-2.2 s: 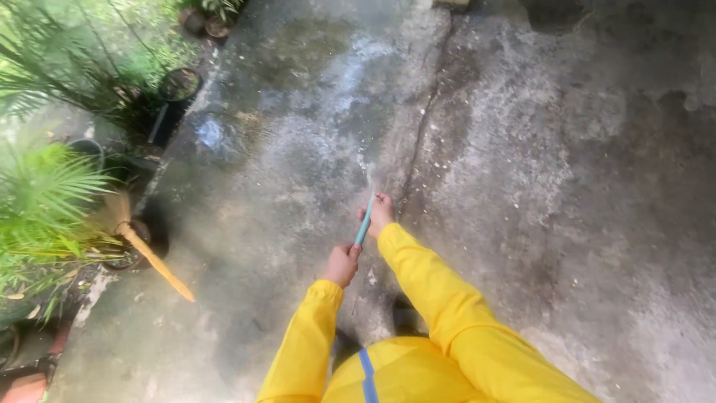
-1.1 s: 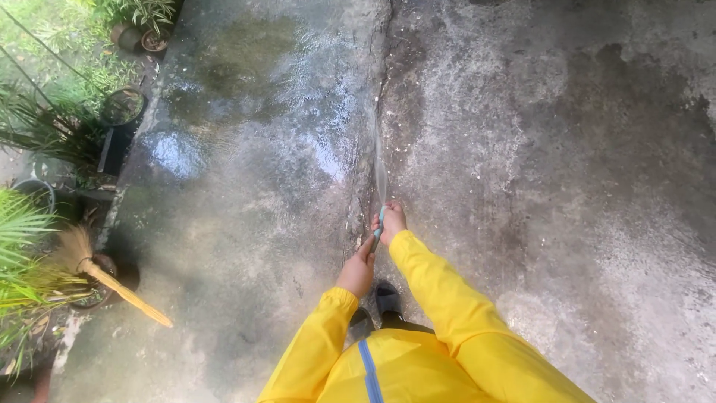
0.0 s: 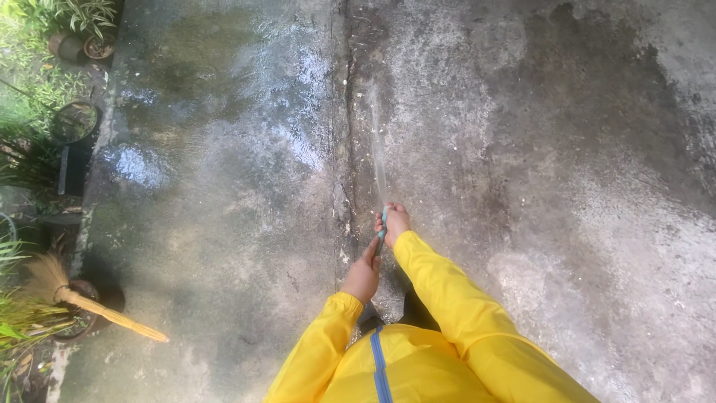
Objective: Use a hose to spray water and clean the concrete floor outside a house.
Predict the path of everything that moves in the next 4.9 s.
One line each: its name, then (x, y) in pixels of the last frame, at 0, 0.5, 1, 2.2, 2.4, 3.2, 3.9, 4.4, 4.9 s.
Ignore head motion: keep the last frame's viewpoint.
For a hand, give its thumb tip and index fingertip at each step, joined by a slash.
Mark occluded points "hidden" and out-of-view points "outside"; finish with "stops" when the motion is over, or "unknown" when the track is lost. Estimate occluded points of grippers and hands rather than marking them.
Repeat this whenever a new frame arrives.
green garden hose: (383, 233) (411, 206) (459, 181) (468, 166) (473, 162) (475, 164) (480, 148) (460, 148) (457, 143)
left hand: (377, 258)/(377, 237) (411, 229)/(409, 210) (461, 199)/(462, 182) (473, 186)/(473, 166) (478, 181)/(478, 163) (480, 183)/(481, 164) (485, 169)/(485, 150) (468, 167)/(465, 149) (466, 165)/(462, 145)
right hand: (387, 205)/(387, 204) (413, 182)/(411, 181) (461, 161)/(460, 161) (467, 145)/(466, 144) (475, 141)/(474, 140) (475, 142)/(472, 142) (482, 125)/(480, 126) (459, 125)/(456, 124) (456, 118)/(454, 119)

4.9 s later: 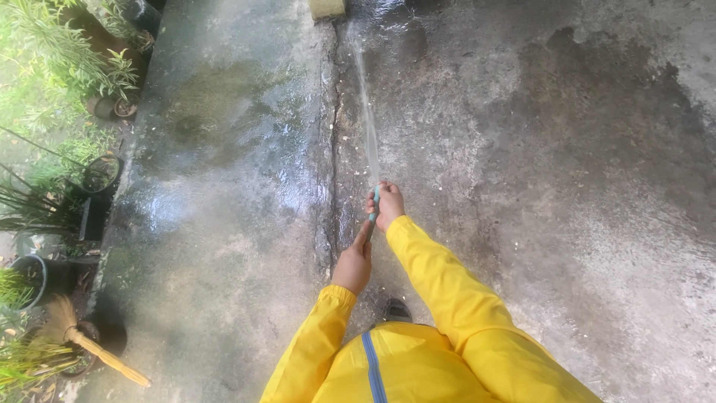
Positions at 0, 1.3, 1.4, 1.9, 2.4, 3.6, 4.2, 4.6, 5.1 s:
green garden hose: (374, 215) (392, 282) (394, 284) (381, 279) (378, 258) (461, 165) (458, 98) (468, 62) (525, 42)
left hand: (368, 244)/(368, 222) (371, 306)/(379, 289) (371, 308)/(379, 292) (357, 306)/(366, 286) (353, 286)/(362, 267) (451, 176)/(455, 162) (448, 102)/(452, 91) (460, 67)/(462, 55) (532, 40)/(528, 30)
right hand: (382, 184)/(381, 185) (409, 262)/(409, 259) (412, 264)/(411, 262) (403, 256)/(402, 255) (394, 236)/(393, 235) (467, 154)/(466, 154) (462, 94)/(461, 95) (473, 57)/(472, 59) (518, 40)/(518, 42)

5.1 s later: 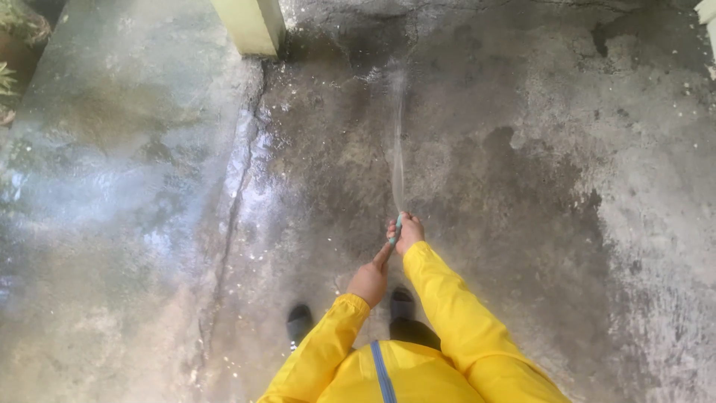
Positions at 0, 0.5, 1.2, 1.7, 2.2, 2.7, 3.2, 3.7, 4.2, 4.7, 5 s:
green garden hose: (395, 236) (410, 264) (419, 364) (470, 361) (486, 351) (520, 326) (551, 314) (543, 296) (528, 239) (539, 160) (546, 148)
left hand: (384, 264)/(387, 244) (411, 293)/(406, 267) (490, 366)/(479, 348) (475, 400)/(473, 400) (500, 395)/(493, 400) (538, 368)/(529, 372) (569, 353)/(559, 357) (555, 330)/(545, 334) (534, 264)/(525, 269) (546, 193)/(546, 170) (560, 174)/(556, 154)
right hand: (402, 212)/(401, 213) (410, 230)/(408, 230) (449, 280)/(446, 281) (482, 299)/(480, 302) (484, 296)/(481, 299) (517, 274)/(515, 273) (549, 263)/(547, 264) (544, 247)/(542, 248) (534, 196)/(532, 198) (539, 129)/(536, 130) (543, 121)/(540, 122)

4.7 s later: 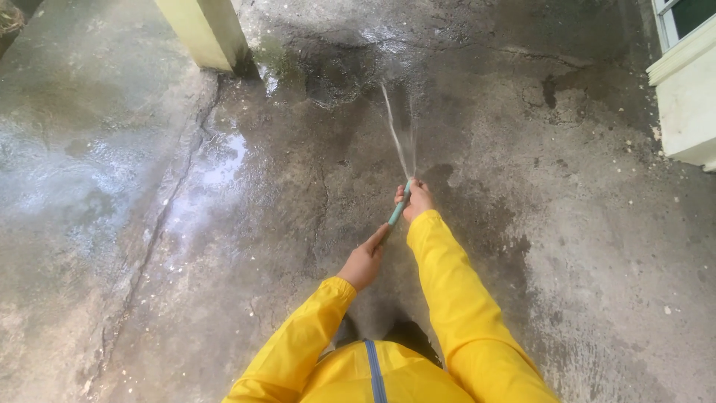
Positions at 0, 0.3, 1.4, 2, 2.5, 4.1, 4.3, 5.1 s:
green garden hose: (397, 212) (411, 200) (454, 194) (478, 232) (490, 267) (527, 287) (525, 306) (561, 287)
left hand: (379, 247)/(385, 224) (401, 229)/(405, 208) (461, 207)/(459, 193) (476, 244)/(482, 231) (486, 285)/(492, 271) unknown
right hand: (414, 180)/(412, 180) (424, 172)/(423, 172) (452, 177)/(452, 177) (485, 217)/(483, 217) (498, 249)/(496, 249) (565, 245)/(563, 244) (571, 241)/(567, 241) (581, 257)/(576, 258)

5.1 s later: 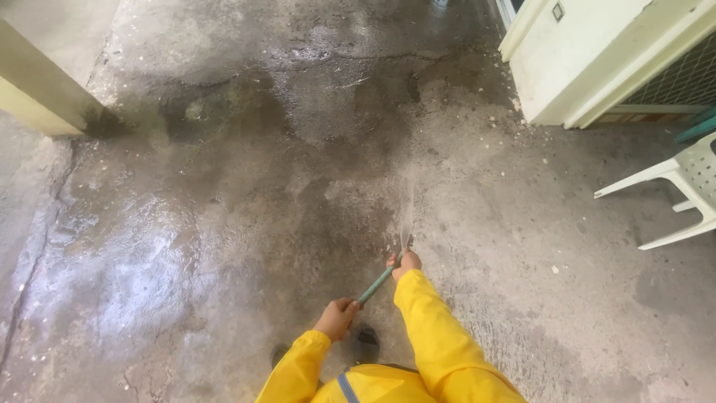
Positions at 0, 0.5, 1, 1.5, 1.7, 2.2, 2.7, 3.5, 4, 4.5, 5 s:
green garden hose: (376, 284) (398, 271) (437, 249) (467, 197) (471, 178) (497, 152) (548, 127) (559, 81) (572, 54) (591, 53) (575, 76)
left hand: (357, 304)/(361, 311) (382, 286)/(382, 293) (419, 259)/(413, 266) (450, 198)/(446, 205) (457, 174)/(453, 183) (488, 147)/(483, 156) (550, 122)/(543, 131) (565, 72)/(560, 83) (580, 46)/(576, 58) (604, 45)/(599, 55) (596, 66)/(593, 76)
right hand: (406, 247)/(402, 249) (431, 238)/(429, 237) (473, 223)/(472, 222) (505, 179)/(504, 178) (508, 160)/(507, 161) (525, 136)/(524, 136) (560, 115)/(558, 114) (561, 69)/(558, 71) (572, 39)/(569, 41) (583, 42)/(581, 43) (556, 70)/(555, 70)

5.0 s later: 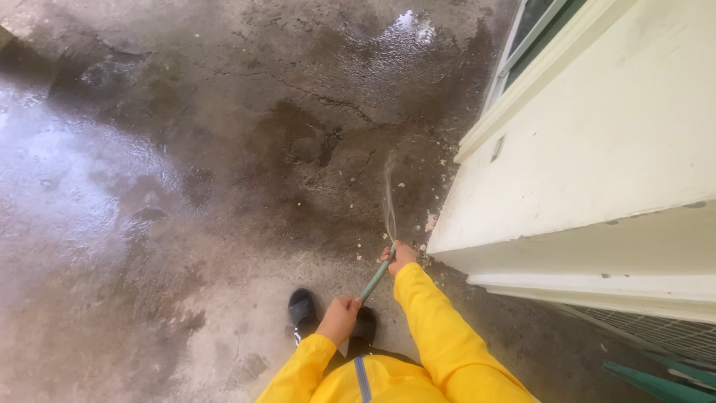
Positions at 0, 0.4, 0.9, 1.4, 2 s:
green garden hose: (376, 278) (391, 276) (368, 250) (367, 179) (390, 96)
left hand: (360, 299)/(358, 306) (372, 296)/(371, 304) (352, 273)/(352, 280) (346, 188)/(346, 197) (377, 101)/(376, 111)
right hand: (397, 242)/(396, 241) (415, 239)/(414, 237) (389, 208)/(389, 207) (391, 151)/(391, 149) (405, 70)/(405, 72)

